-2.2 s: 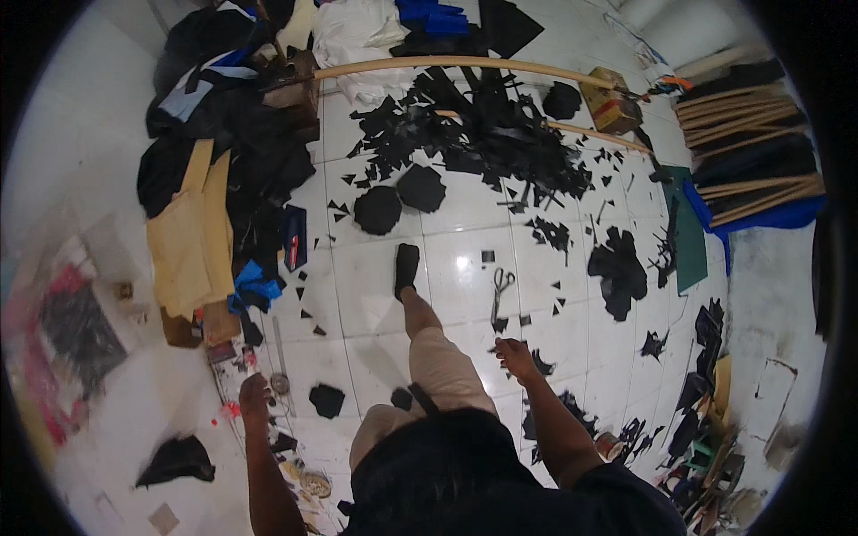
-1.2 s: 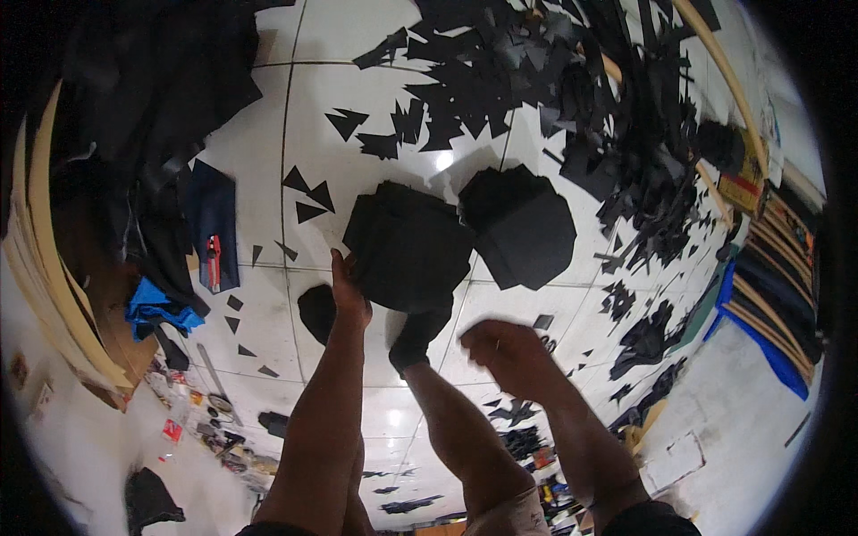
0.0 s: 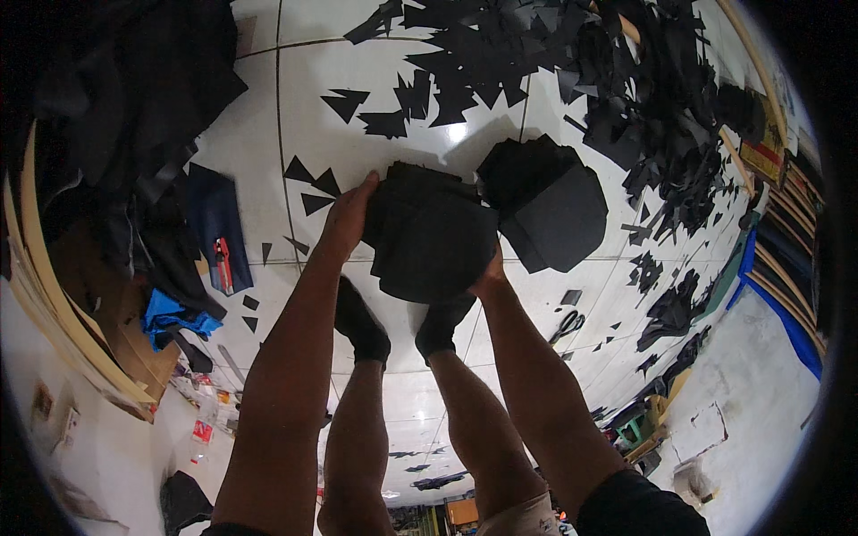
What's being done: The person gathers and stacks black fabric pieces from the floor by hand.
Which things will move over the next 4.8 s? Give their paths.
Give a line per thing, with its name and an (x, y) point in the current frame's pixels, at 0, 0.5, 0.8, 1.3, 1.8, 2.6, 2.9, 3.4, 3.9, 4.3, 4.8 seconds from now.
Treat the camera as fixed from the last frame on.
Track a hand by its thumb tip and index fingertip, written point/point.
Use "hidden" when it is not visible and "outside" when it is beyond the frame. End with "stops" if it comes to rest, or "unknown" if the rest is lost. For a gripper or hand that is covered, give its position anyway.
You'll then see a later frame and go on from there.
thick stack of black fabric pieces: (429, 234) (434, 231) (412, 237) (419, 238) (418, 240) (414, 245) (419, 324) outside outside outside outside
left hand: (370, 172)/(381, 186) (385, 154)/(378, 165) (435, 153)/(420, 147) (439, 169)/(416, 162) (421, 172)/(419, 165) (414, 173)/(408, 178) (378, 235)/(380, 238) outside outside outside (519, 535)/outside
right hand: (460, 235)/(457, 221) (480, 247)/(464, 233) (451, 263)/(433, 242) (383, 248)/(419, 221) (441, 259)/(424, 227) (428, 262)/(419, 239) (423, 312)/(414, 294) outside outside outside outside

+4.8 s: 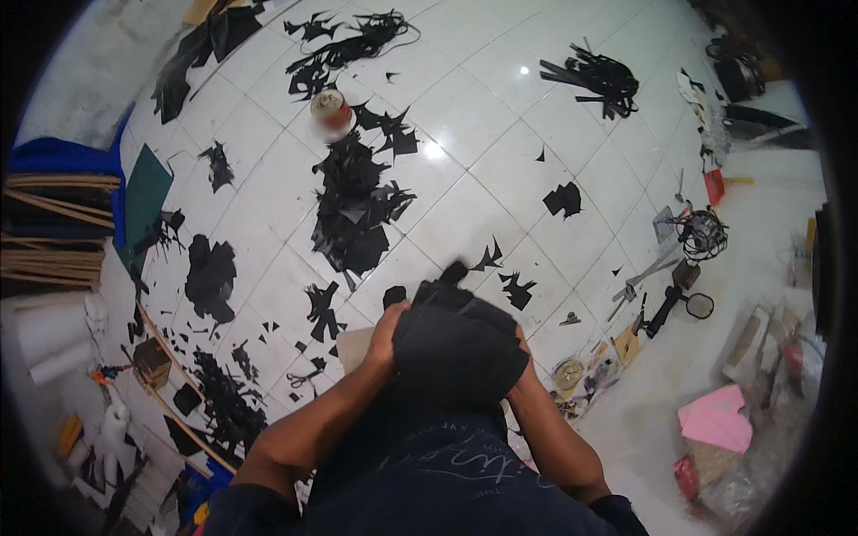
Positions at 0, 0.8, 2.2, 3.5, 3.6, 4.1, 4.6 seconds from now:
thick stack of black fabric pieces: (456, 348) (530, 42) outside outside outside outside outside
left hand: (399, 304)/(415, 309) (477, 6)/(496, 14) outside outside outside outside outside
right hand: (509, 319)/(479, 314) (560, 27)/(541, 25) outside outside outside outside outside

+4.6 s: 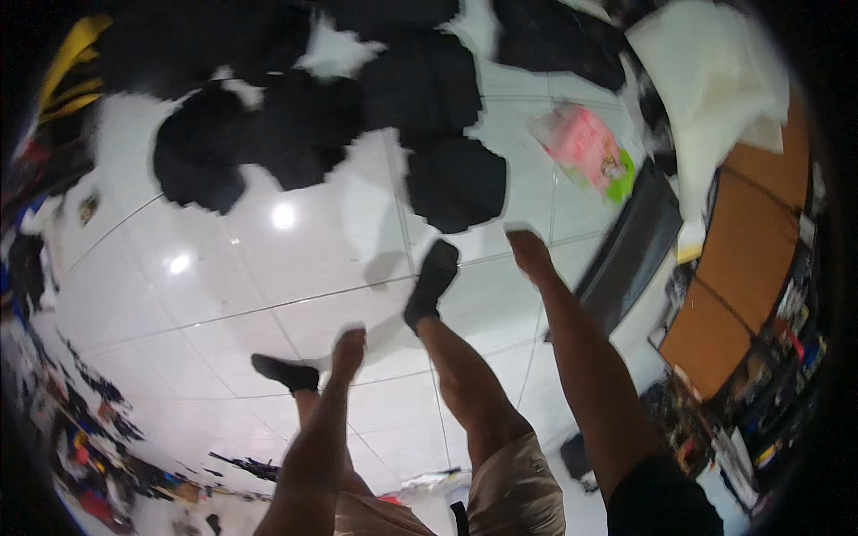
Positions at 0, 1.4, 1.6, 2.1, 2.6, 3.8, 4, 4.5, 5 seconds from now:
left hand: (354, 339)/(354, 340) (272, 522)/(280, 517) (265, 521)/(272, 516) (229, 523)/(231, 519) (208, 510)/(210, 508) (197, 504)/(199, 503) (188, 506)/(190, 503) (178, 475)/(181, 472) (180, 465)/(185, 463)
right hand: (496, 239)/(498, 238) (56, 372)/(54, 360) (75, 440)/(75, 433) (123, 445)/(124, 440) (108, 466)/(106, 459) (134, 484)/(132, 479) (145, 486)/(141, 479) (171, 473)/(169, 467) (177, 464)/(174, 458)

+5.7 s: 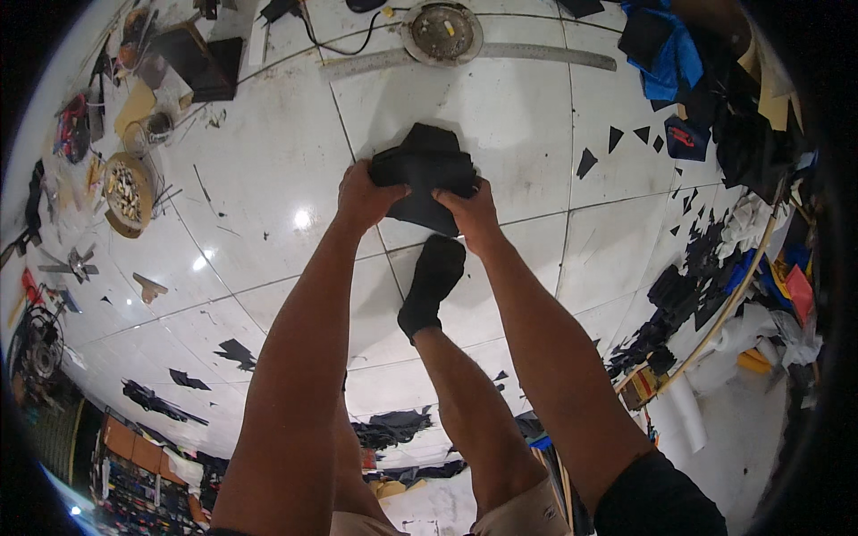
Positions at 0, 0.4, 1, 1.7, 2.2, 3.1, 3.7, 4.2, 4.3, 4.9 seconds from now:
thin stack of black fabric pieces: (424, 177) (405, 273) outside (111, 476) (146, 481) (169, 480) (177, 482) (184, 485) (191, 486) (201, 472)
left hand: (401, 192)/(378, 172) (396, 302)/(367, 286) outside outside (316, 519)/(321, 515) (274, 510)/(277, 507) (257, 518)/(260, 516) (255, 509)/(256, 509) (257, 509)/(258, 509) (237, 508)/(238, 505)
right hand: (430, 194)/(447, 181) (424, 292)/(434, 254) outside (123, 493)/(109, 471) (148, 493)/(143, 483) (172, 490)/(169, 482) (179, 489)/(178, 485) (187, 493)/(185, 489) (192, 494)/(190, 490) (201, 480)/(199, 476)

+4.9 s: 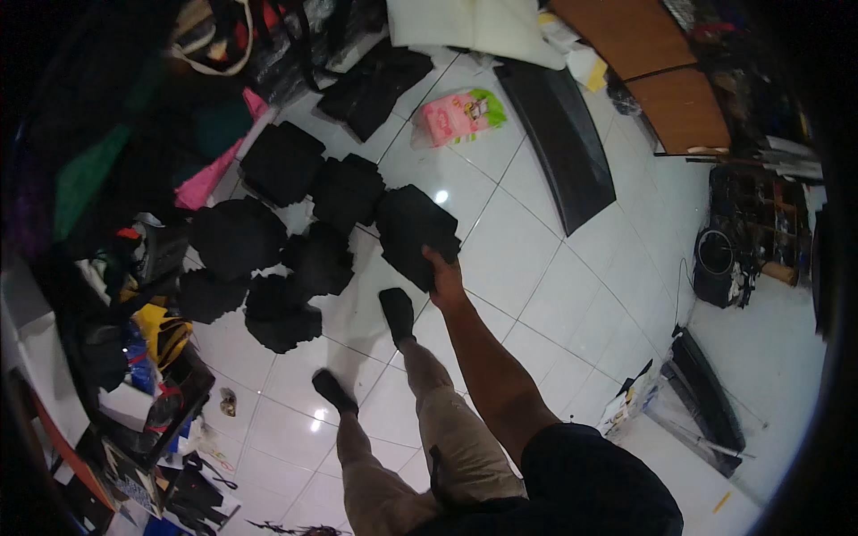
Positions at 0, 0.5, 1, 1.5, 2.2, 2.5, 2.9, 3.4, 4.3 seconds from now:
thin stack of black fabric pieces: (417, 234) (410, 231) (415, 212) (415, 212) hidden hidden hidden hidden hidden
left hand: (302, 527)/(302, 520) (348, 535)/(349, 531) (419, 534)/(417, 526) (494, 522)/(495, 516) (520, 510)/(520, 501) outside/(521, 531) outside outside outside
right hand: (427, 254)/(431, 241) (415, 231)/(421, 225) (436, 264)/(451, 243) (429, 386)/(433, 375) outside outside outside outside outside

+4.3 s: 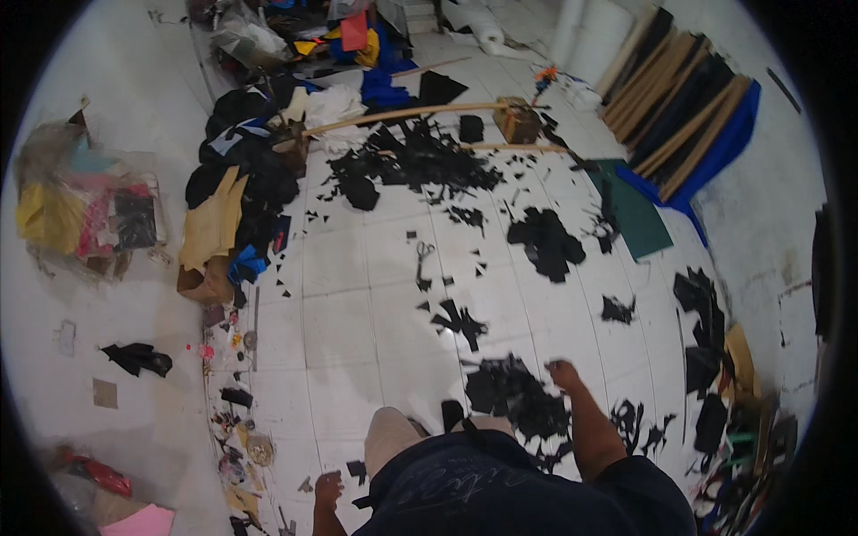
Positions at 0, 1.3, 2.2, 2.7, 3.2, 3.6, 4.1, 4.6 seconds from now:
large scissors: (422, 259) (422, 259) (442, 237) (494, 144) (514, 99) (516, 101) (508, 105) (508, 105)
left hand: (339, 472)/(340, 474) (343, 200)/(341, 206) (357, 195)/(355, 201) (372, 189)/(372, 193) (407, 195)/(406, 203) (424, 180)/(423, 189) (445, 173)/(446, 181) (429, 206)/(430, 214)
right hand: (545, 369)/(551, 371) (431, 240)/(434, 246) (444, 245)/(448, 246) (501, 168)/(505, 170) (524, 125)/(526, 122) (535, 124)/(536, 126) (548, 131)/(551, 134) (520, 150)/(523, 150)

